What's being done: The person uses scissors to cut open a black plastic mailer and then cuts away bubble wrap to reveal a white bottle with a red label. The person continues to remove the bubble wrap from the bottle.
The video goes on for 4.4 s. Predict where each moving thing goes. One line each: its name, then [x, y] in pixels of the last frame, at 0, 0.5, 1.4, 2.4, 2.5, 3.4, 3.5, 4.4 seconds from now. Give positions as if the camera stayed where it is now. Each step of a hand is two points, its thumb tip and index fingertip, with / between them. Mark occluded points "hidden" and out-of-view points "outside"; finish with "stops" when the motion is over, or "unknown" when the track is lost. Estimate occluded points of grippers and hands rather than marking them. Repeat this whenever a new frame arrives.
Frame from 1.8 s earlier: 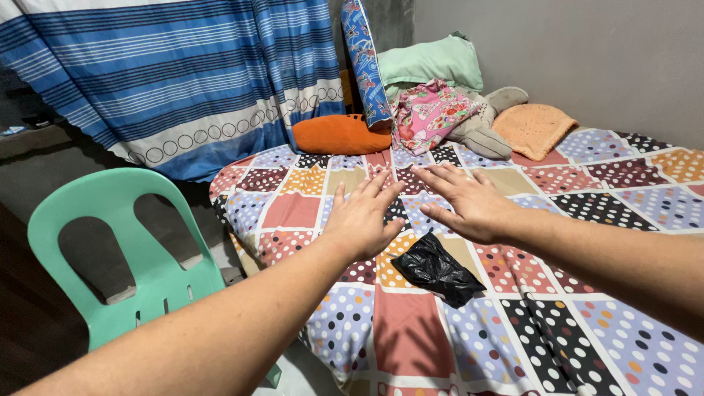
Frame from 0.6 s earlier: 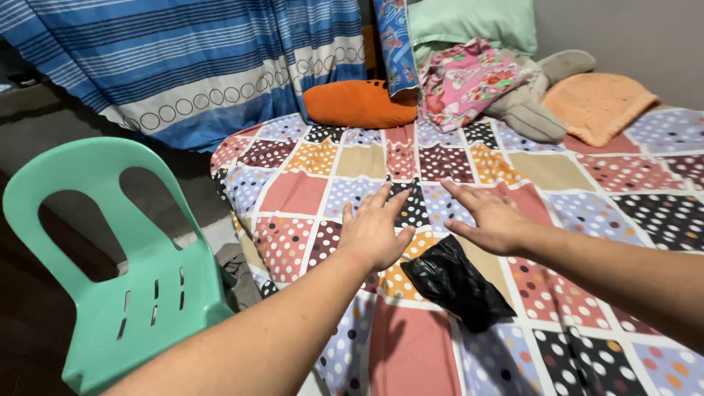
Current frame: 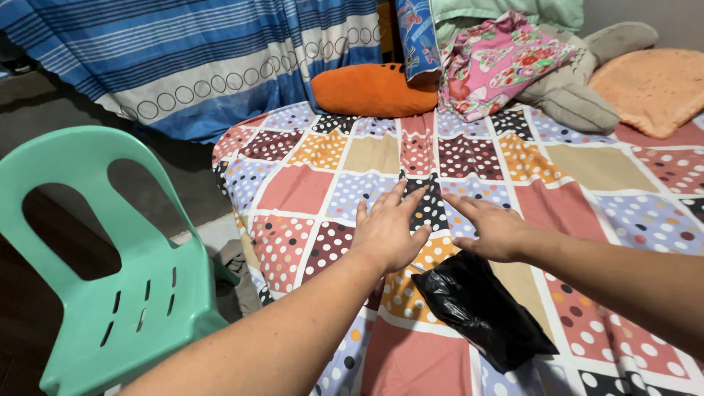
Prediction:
black plastic mailer with white label: [482, 308] [484, 302] [408, 321] [407, 300] [402, 292] outside outside hidden
blue-handled scissors: hidden hidden [413, 260] [484, 290] [471, 258] [492, 206] [491, 213] [473, 148]
left hand: [428, 231]/[422, 187] [416, 241]/[406, 201] [399, 304]/[391, 292] [399, 273]/[391, 266] [395, 259]/[395, 256] [460, 245]/[423, 231] [463, 236]/[424, 220] [451, 205]/[444, 206]
right hand: [456, 245]/[445, 194] [464, 274]/[445, 229] [425, 291]/[415, 287] [489, 312]/[492, 306] [471, 279]/[476, 284] [468, 227]/[451, 230] [469, 233]/[453, 229] [466, 216]/[474, 186]

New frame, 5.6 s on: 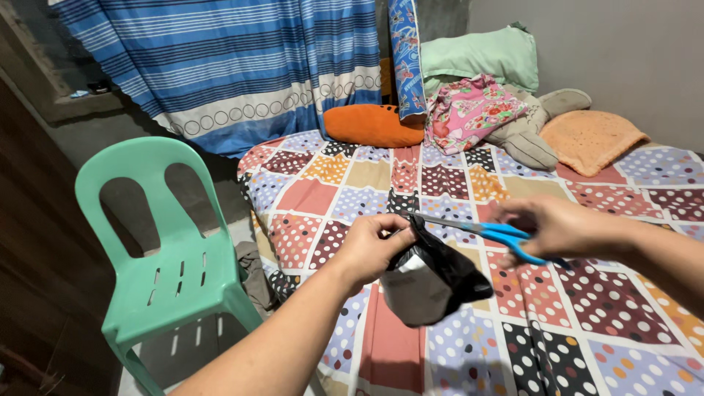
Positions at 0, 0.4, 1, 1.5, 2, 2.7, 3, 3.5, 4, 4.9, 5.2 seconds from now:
black plastic mailer with white label: [431, 277] [423, 279] [443, 286] [447, 280] [467, 318] [447, 309] [441, 302] [418, 288] [398, 269] [421, 287] [443, 293]
blue-handled scissors: [482, 230] [515, 249] [499, 254] [501, 247] [507, 267] [496, 261] [495, 249] [487, 227] [485, 199] [527, 223] [542, 224]
small black plastic scrap: hidden hidden hidden hidden hidden hidden hidden [463, 200] [478, 169] hidden hidden
left hand: [415, 235]/[415, 238] [413, 232]/[414, 231] [441, 240]/[438, 239] [440, 232]/[436, 234] [448, 249]/[449, 251] [441, 284]/[443, 271] [441, 271]/[446, 265] [428, 230]/[440, 236] [429, 203]/[434, 223] [463, 216]/[467, 240] [487, 223]/[491, 243]
right hand: [497, 262]/[493, 234] [545, 297]/[516, 254] [532, 298]/[512, 273] [543, 287]/[545, 260] [558, 310]/[525, 292] [512, 297]/[490, 281] [513, 285]/[513, 279] [509, 255]/[511, 258] [513, 220]/[527, 227] [559, 248]/[572, 256] [576, 253]/[597, 263]

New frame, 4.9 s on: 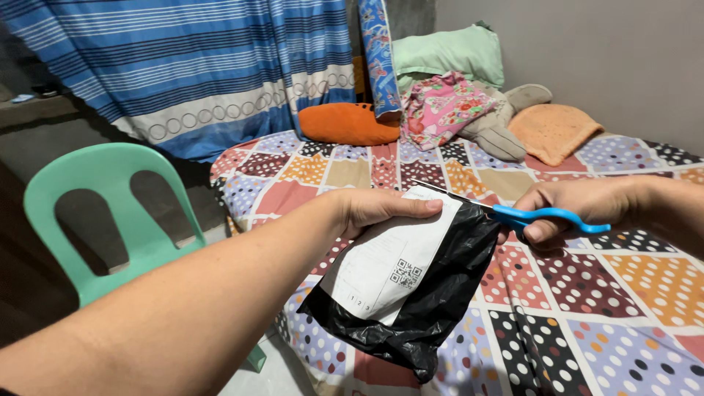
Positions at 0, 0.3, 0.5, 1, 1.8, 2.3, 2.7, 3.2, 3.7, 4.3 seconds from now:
black plastic mailer with white label: [401, 280] [424, 284] [422, 276] [470, 239] [470, 278] [474, 291] [483, 288] [456, 251] [453, 248] [487, 299]
blue-handled scissors: [498, 212] [511, 213] [517, 219] [549, 237] [514, 266] [506, 262] [507, 251] [500, 239] [536, 241] [550, 273]
bubble-wrapped white bottle with red label: hidden hidden hidden hidden hidden hidden hidden hidden [396, 184] [395, 222]
left hand: [437, 209]/[443, 233] [460, 215]/[465, 234] [465, 219]/[471, 232] [469, 220]/[483, 207] [450, 210]/[446, 197] [416, 206]/[426, 208] [422, 222]/[422, 224] [403, 203]/[410, 213] [392, 195]/[396, 191] [354, 191]/[355, 198]
right hand: [528, 235]/[540, 241] [543, 238]/[563, 247] [550, 246]/[570, 249] [514, 222]/[491, 260] [487, 248]/[466, 260] [489, 251]/[470, 257] [492, 240]/[472, 257] [493, 254]/[475, 264] [510, 253]/[507, 259] [541, 306]/[542, 304]

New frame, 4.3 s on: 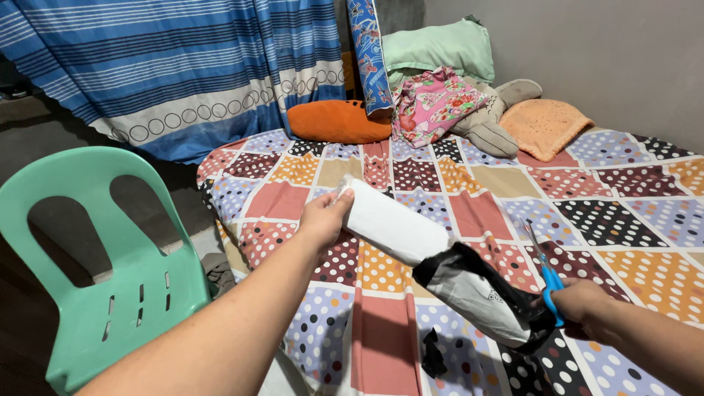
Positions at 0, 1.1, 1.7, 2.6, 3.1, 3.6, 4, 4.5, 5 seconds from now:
black plastic mailer with white label: [486, 297] [444, 352] stops
blue-handled scissors: [547, 270] [482, 202] [475, 193] [468, 218] [506, 224] [504, 230] [516, 230] [475, 216] [454, 220]
bubble-wrapped white bottle with red label: [394, 222] [445, 231] [436, 225] [444, 250] [469, 250] [469, 261] [475, 261] [444, 260] [447, 272]
white folded paper slip: [398, 225] hidden hidden [421, 225] [392, 226] [405, 285] [441, 316] stops
left hand: [352, 191]/[352, 197] [440, 247]/[412, 217] [408, 214]/[423, 222] [424, 234]/[424, 231] [374, 226]/[376, 224] [395, 241]/[394, 238] [432, 198]/[431, 207] [408, 196]/[404, 200] [421, 188]/[413, 193]
right hand: [538, 302]/[539, 301] [460, 219]/[439, 207] [451, 216]/[426, 212] [441, 222]/[420, 233] [488, 220]/[434, 229] [488, 226]/[423, 236] [494, 224]/[425, 231] [455, 212]/[426, 234] [439, 230]/[420, 250]

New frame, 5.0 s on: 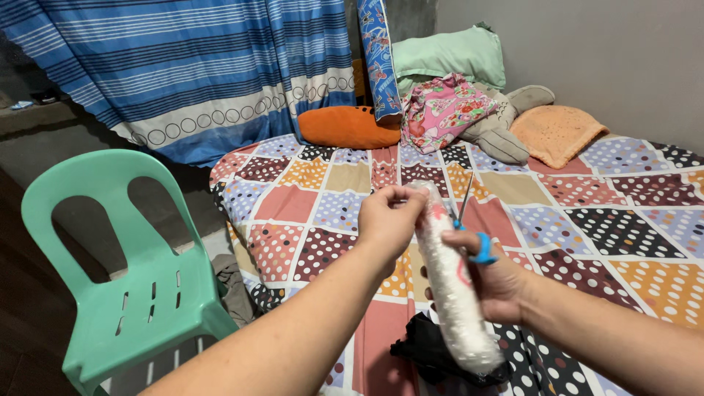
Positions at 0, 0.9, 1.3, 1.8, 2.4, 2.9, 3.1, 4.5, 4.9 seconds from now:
blue-handled scissors: [461, 225] [486, 236] [488, 235] [453, 220] [440, 223] [469, 209] [507, 222] [482, 210] [468, 212]
bubble-wrapped white bottle with red label: [453, 277] [470, 278] [471, 277] [398, 264] [418, 280] [403, 265] [393, 263] [380, 270] [383, 277]
left hand: [428, 193]/[420, 199] [419, 189]/[399, 196] [427, 201]/[410, 184] [396, 211]/[381, 191] [404, 205]/[386, 198] [419, 229]/[410, 215] [411, 231]/[402, 216] [411, 227]/[407, 221] [421, 239]/[417, 230]
right hand: [446, 235]/[427, 255] [467, 224]/[420, 246] [466, 223]/[415, 248] [436, 249]/[439, 239] [422, 238]/[417, 236] [464, 243]/[456, 231] [521, 263]/[502, 242] [515, 251]/[483, 231] [513, 249]/[490, 246]

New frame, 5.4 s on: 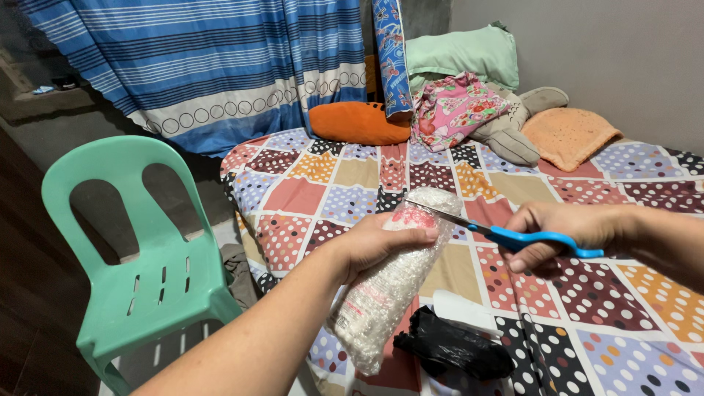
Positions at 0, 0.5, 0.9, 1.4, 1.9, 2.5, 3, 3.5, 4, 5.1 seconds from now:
blue-handled scissors: [486, 232] [481, 235] [492, 238] [440, 250] [467, 232] [476, 233] [490, 238] [486, 236] [505, 240] [495, 240]
bubble-wrapped white bottle with red label: [392, 277] [389, 278] [386, 281] [411, 262] [437, 267] [458, 283] [482, 284] [482, 279] [505, 278] [492, 273]
left hand: [432, 237]/[432, 232] [430, 236]/[430, 231] [422, 232]/[424, 234] [399, 202]/[406, 216] [424, 209]/[403, 209] [401, 214]/[386, 218] [398, 207]/[398, 220] [413, 217]/[402, 217] [402, 201]/[405, 210] [399, 192]/[406, 197]
right hand: [512, 273]/[524, 270] [506, 272]/[516, 273] [529, 274]/[512, 269] [417, 284]/[409, 255] [430, 263]/[420, 260] [438, 270]/[433, 266] [481, 274]/[466, 283] [475, 266]/[456, 276] [512, 261]/[466, 275] [494, 250]/[452, 266]

